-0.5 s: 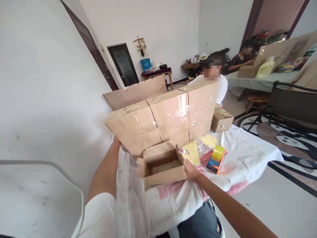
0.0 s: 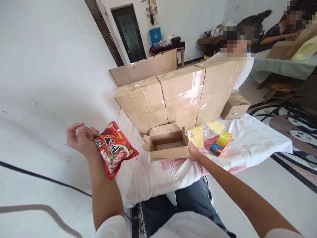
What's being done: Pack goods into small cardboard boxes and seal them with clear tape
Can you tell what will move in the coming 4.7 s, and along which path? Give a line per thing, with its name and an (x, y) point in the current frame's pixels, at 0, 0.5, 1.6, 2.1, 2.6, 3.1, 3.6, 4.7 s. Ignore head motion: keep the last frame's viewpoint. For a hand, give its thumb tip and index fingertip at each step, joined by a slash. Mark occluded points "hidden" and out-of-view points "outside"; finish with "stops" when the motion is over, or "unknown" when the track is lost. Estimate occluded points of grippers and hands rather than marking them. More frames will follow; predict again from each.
small cardboard box with old tape on its flaps: (167, 145) (169, 141) (166, 146) (168, 150) stops
red instant noodle packet: (114, 149) (160, 158) (160, 146) (160, 146) hidden hidden hidden hidden
left hand: (87, 127)/(88, 124) (157, 147)/(159, 142) (152, 142)/(145, 138) (158, 170)/(149, 147) (154, 152)/(152, 146) (155, 155)/(148, 147) (154, 151)/(146, 144) (149, 145)/(151, 148)
right hand: (179, 156)/(179, 142) (180, 156)/(179, 139) (180, 156)/(180, 137) (181, 154)/(180, 144) (182, 153)/(180, 144) (192, 143)/(184, 134) (190, 141)/(179, 137) (186, 141)/(177, 138)

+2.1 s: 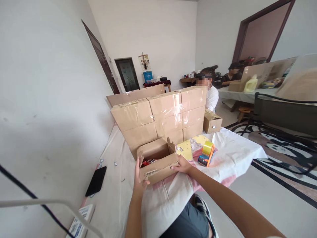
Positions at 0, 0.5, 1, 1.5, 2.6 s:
left hand: (146, 182)/(138, 159) (143, 166)/(141, 161) (144, 168)/(137, 160) (142, 164)/(134, 158) (138, 159)/(140, 162)
right hand: (171, 168)/(169, 158) (172, 167)/(170, 158) (179, 152)/(172, 145) (176, 150)/(167, 149) (173, 150)/(165, 150)

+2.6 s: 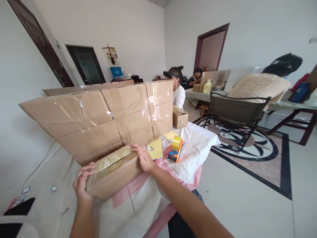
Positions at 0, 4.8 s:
small cardboard box with old tape on its flaps: (115, 172) (116, 160)
left hand: (87, 173)/(92, 176) (82, 178)/(98, 167)

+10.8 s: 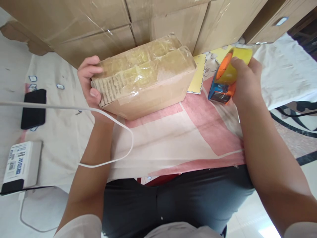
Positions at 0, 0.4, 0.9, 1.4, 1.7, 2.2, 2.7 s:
small cardboard box with old tape on its flaps: (144, 78) (145, 77) (145, 79) (143, 89) (143, 80) stops
orange and blue tape dispenser with yellowish roll: (229, 75) (229, 74) (226, 75) (218, 69) (212, 64) (203, 102) (203, 95)
left hand: (89, 88)/(101, 74) (88, 88)/(103, 72) (94, 77)/(105, 71) (103, 117)/(97, 96) (150, 123)/(154, 117) (170, 165)/(179, 158) (160, 173)/(159, 167)

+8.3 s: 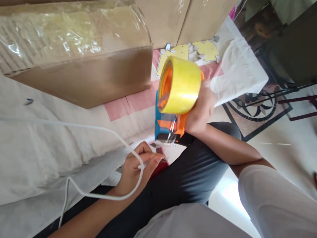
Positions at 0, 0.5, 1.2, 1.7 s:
orange and blue tape dispenser with yellowish roll: (177, 98) (188, 84) (205, 61) (205, 61)
left hand: (158, 156)/(165, 158) (147, 148)/(151, 149) (142, 142)/(146, 138) (132, 147)/(138, 142)

